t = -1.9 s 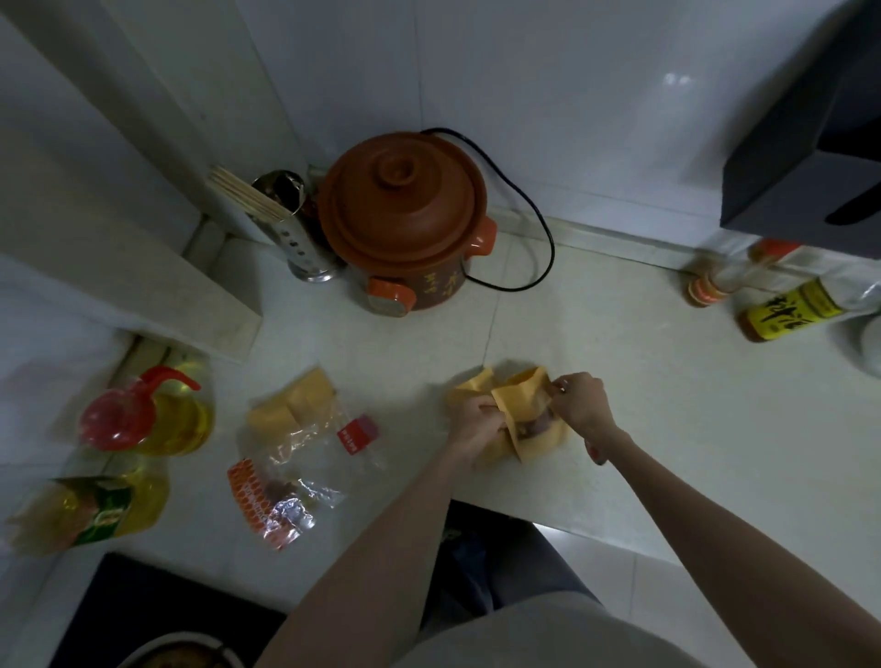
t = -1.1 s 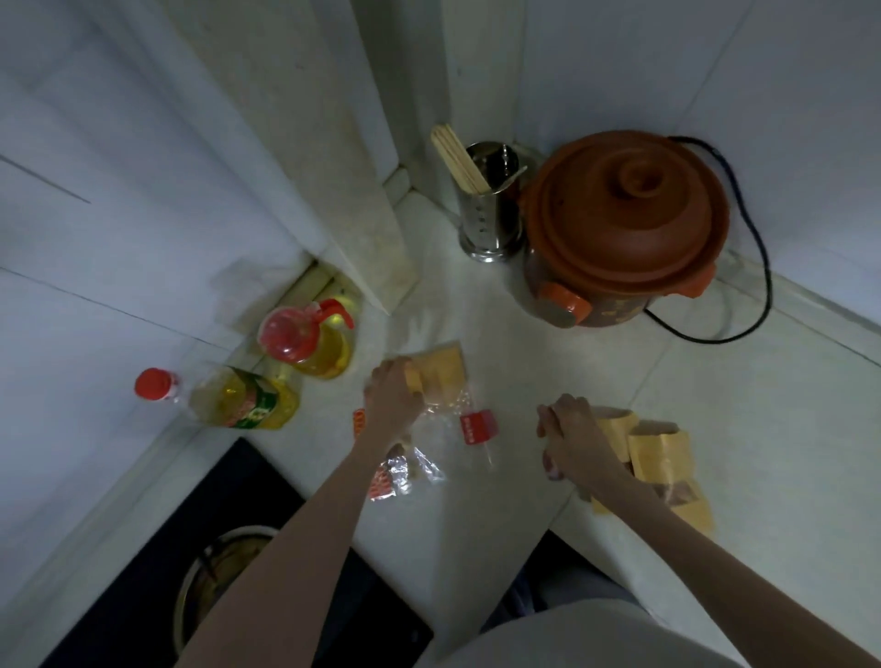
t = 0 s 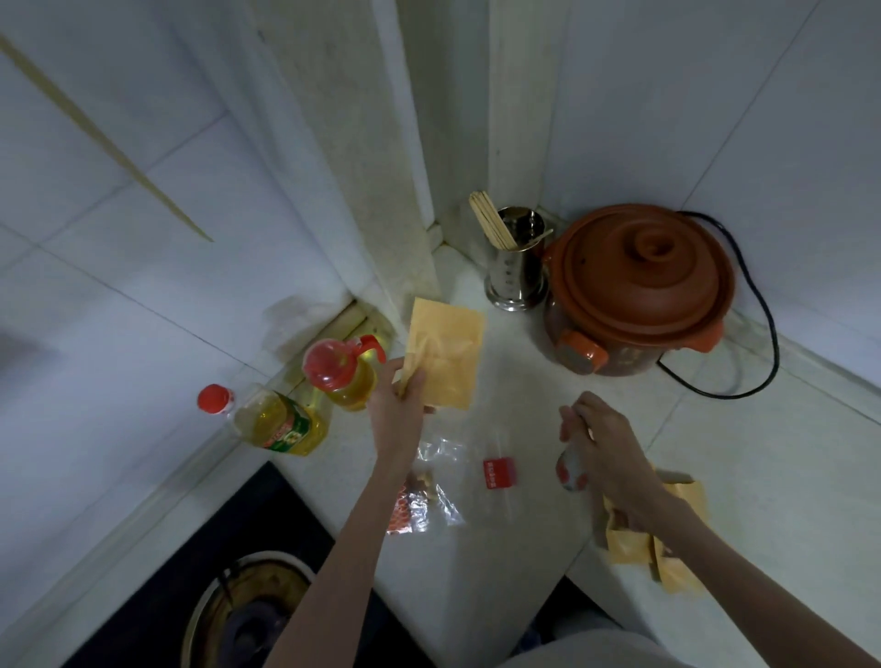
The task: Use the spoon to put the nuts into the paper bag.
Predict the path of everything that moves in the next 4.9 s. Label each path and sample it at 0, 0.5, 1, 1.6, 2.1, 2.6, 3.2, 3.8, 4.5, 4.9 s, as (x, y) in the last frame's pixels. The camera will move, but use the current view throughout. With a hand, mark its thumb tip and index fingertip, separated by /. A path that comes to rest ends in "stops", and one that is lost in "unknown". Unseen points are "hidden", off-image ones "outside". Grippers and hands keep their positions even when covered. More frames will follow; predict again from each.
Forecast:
white ceramic spoon with red pattern: (571, 461) (545, 427) (596, 497) (587, 393) (595, 471) (601, 537) (618, 373) (602, 537) (528, 444) (537, 463)
kraft paper bag: (443, 354) (496, 366) (536, 385) (578, 423) (573, 498) (525, 589) (624, 481) (530, 576) (497, 506) (494, 523)
left hand: (422, 369)/(413, 362) (463, 373)/(457, 338) (487, 391)/(514, 349) (535, 399)/(583, 364) (525, 416)/(568, 397) (523, 454)/(543, 509) (414, 404)/(427, 436) (524, 456)/(546, 469) (502, 443)/(468, 461) (502, 452)/(506, 404)
right hand: (563, 406)/(565, 433) (504, 407)/(507, 398) (499, 367)/(511, 397) (518, 389)/(550, 417) (519, 399)/(540, 448) (495, 426)/(543, 476) (588, 371)/(632, 422) (496, 421)/(538, 479) (489, 441)/(532, 471) (498, 456)/(535, 498)

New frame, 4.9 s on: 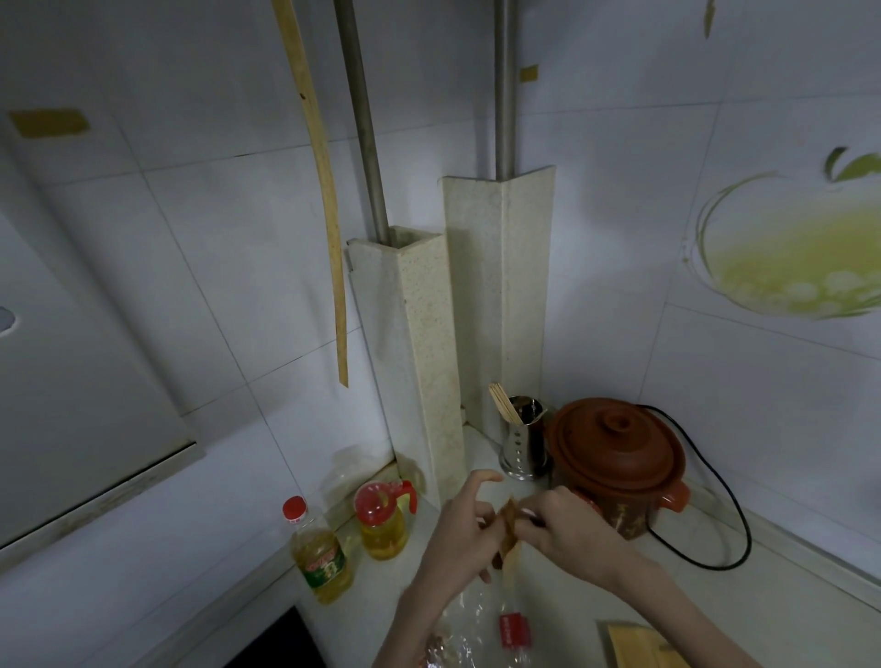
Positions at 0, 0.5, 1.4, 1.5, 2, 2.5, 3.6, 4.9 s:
white ceramic spoon with red pattern: (534, 519) (542, 510) (541, 507) (537, 507) (559, 583) (589, 621) (553, 609) (554, 637)
kraft paper bag: (508, 532) (508, 525) (511, 533) (510, 532) (479, 538) (433, 650) (431, 638) (441, 642)
clear plastic nut bag with red and orange print: (478, 631) (478, 631) (478, 631) (478, 631) (478, 631) (478, 631) (478, 631) (496, 617)
left hand: (513, 516)/(514, 480) (490, 518)/(514, 486) (556, 571)/(514, 478) (557, 574)/(511, 471) (497, 545)/(491, 512) (456, 634)/(438, 599) (443, 610)/(438, 619) (444, 611)/(454, 605)
right hand: (510, 518)/(534, 541) (518, 505)/(549, 533) (522, 518)/(550, 540) (521, 515)/(550, 534) (525, 500)/(531, 540) (589, 570)/(587, 600) (566, 585)/(558, 591) (577, 616)/(568, 621)

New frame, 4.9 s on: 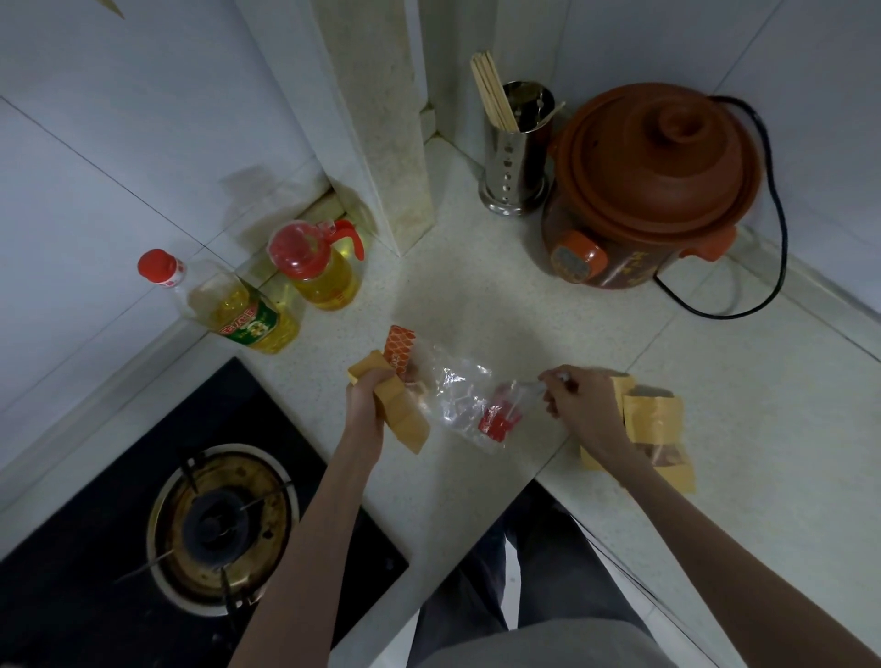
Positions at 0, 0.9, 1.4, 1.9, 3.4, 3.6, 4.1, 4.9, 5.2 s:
white ceramic spoon with red pattern: (520, 394) (544, 400) (499, 374) (494, 377) (453, 371) (453, 377) (461, 370) (521, 363) (549, 364)
kraft paper bag: (392, 402) (391, 400) (402, 405) (397, 405) (405, 406) (409, 405) (414, 403) (393, 409) (390, 406)
clear plastic nut bag with red and orange print: (454, 391) (452, 379) (455, 375) (464, 368) (447, 366) (449, 370) (451, 368) (448, 364) (446, 361)
left hand: (396, 374)/(408, 367) (391, 373)/(391, 365) (402, 378)/(406, 370) (405, 378)/(406, 370) (413, 383)/(412, 376) (417, 382)/(418, 376) (423, 384)/(422, 375) (399, 386)/(400, 374) (396, 385)/(396, 373)
right hand: (551, 376)/(539, 379) (572, 383)/(570, 403) (532, 365)/(522, 365) (517, 363)/(518, 388) (488, 370)/(472, 371) (488, 385)/(469, 376) (494, 382)/(473, 372) (545, 366)/(536, 361) (576, 371)/(567, 366)

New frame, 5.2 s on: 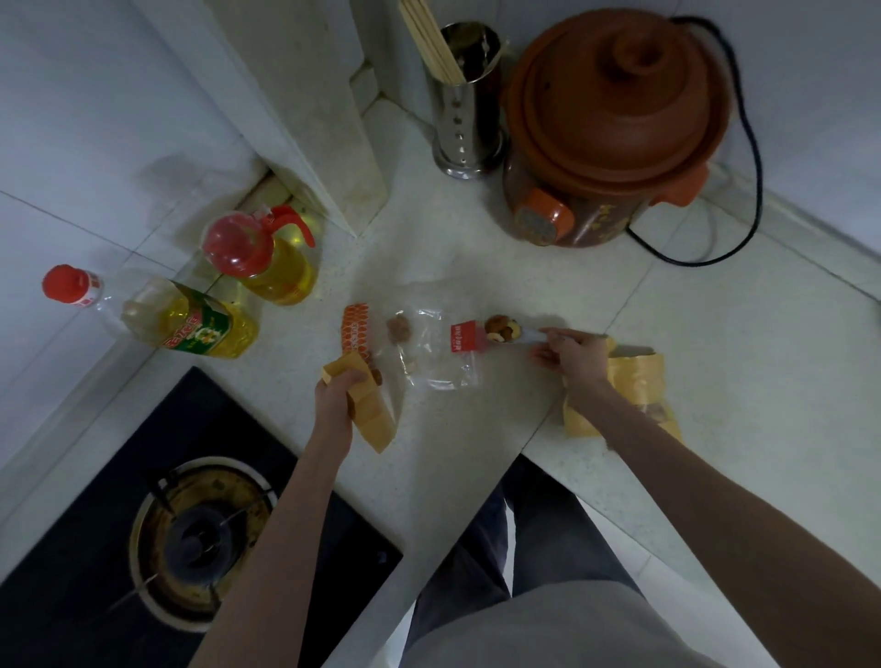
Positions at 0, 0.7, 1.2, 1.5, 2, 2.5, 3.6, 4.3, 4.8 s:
white ceramic spoon with red pattern: (524, 335) (502, 251) (523, 201) (540, 176) (480, 187) (558, 197) (538, 326) (523, 325) (511, 329)
kraft paper bag: (363, 399) (383, 293) (442, 240) (471, 221) (430, 245) (332, 266) (338, 365) (342, 369) (347, 377)
left hand: (366, 377)/(366, 363) (444, 312)/(379, 258) (500, 264)/(422, 180) (543, 253)/(463, 150) (511, 260)/(432, 175) (419, 272)/(342, 214) (368, 357)/(332, 332) (373, 360)/(338, 337) (373, 365)/(340, 344)
right hand: (552, 339)/(543, 335) (552, 234)/(529, 242) (595, 147)/(556, 171) (605, 101)/(573, 170) (589, 154)/(527, 149) (654, 161)/(618, 161) (573, 311)/(559, 325) (551, 305)/(541, 311) (534, 310)/(525, 317)

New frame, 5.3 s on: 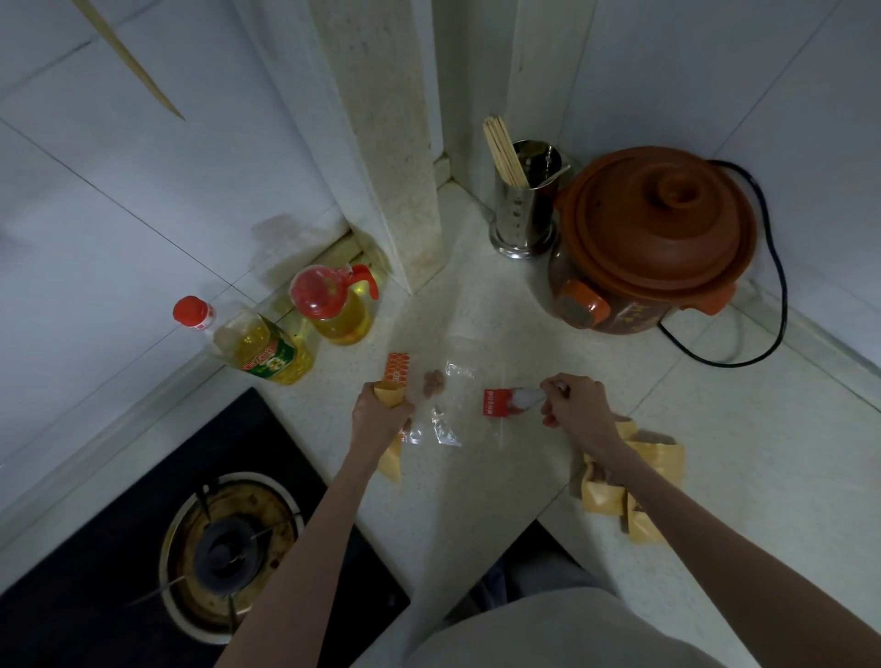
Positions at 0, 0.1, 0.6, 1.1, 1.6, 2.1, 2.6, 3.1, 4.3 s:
white ceramic spoon with red pattern: (524, 398) (522, 398) (486, 379) (474, 378) (456, 373) (441, 374) (441, 389) (447, 377) (515, 276)
kraft paper bag: (391, 424) (391, 424) (397, 394) (395, 398) (397, 392) (399, 388) (393, 397) (381, 399) (396, 306)
clear plastic nut bag with red and orange print: (447, 399) (446, 399) (459, 368) (448, 368) (444, 358) (432, 358) (438, 371) (432, 371) (431, 378)
left hand: (411, 408)/(391, 389) (410, 409)/(391, 391) (418, 398)/(403, 372) (421, 404)/(405, 375) (418, 394)/(406, 367) (416, 390)/(407, 365) (406, 392)/(404, 382) (394, 392)/(394, 380) (441, 317)/(394, 271)
right hand: (548, 385)/(541, 388) (545, 385)/(537, 389) (532, 370)/(523, 374) (513, 371)/(504, 372) (473, 366)/(486, 376) (444, 365)/(461, 377) (459, 397)/(452, 395) (467, 382)/(461, 378) (574, 266)/(551, 267)

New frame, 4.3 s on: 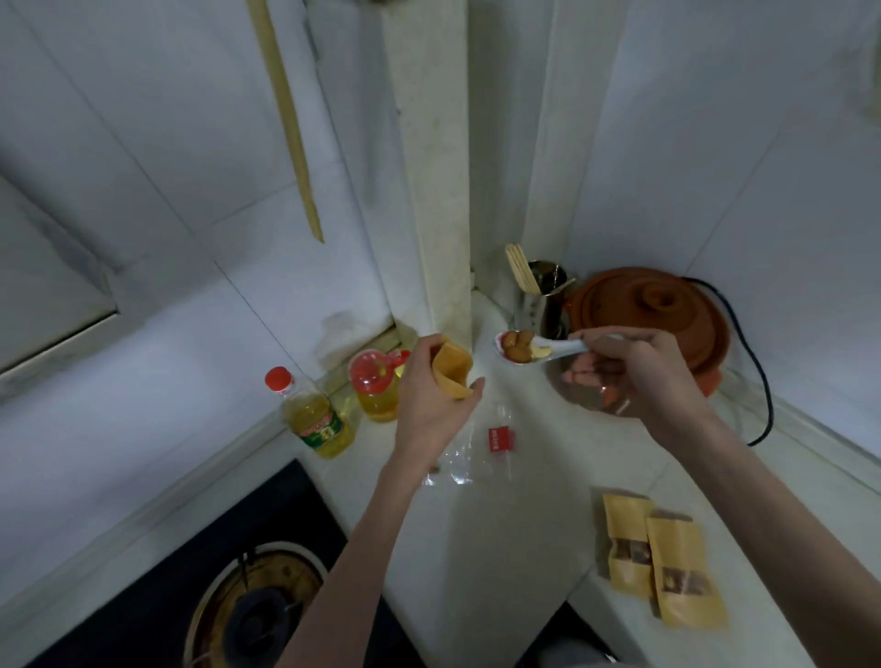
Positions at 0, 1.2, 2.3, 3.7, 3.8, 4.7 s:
white ceramic spoon with red pattern: (544, 348) (505, 368) (565, 442) (470, 444) (468, 445) (455, 472)
kraft paper bag: (452, 372) (467, 390) (412, 460) (410, 468) (411, 468) (420, 476)
left hand: (486, 381)/(452, 345) (502, 400)/(459, 346) (439, 461)/(409, 435) (428, 468)/(417, 448) (428, 469)/(417, 447) (432, 480)/(429, 460)
right hand: (586, 341)/(570, 342) (553, 349)/(533, 355) (590, 428)/(578, 436) (501, 443)/(494, 447) (495, 443)/(486, 443) (488, 469)/(476, 475)

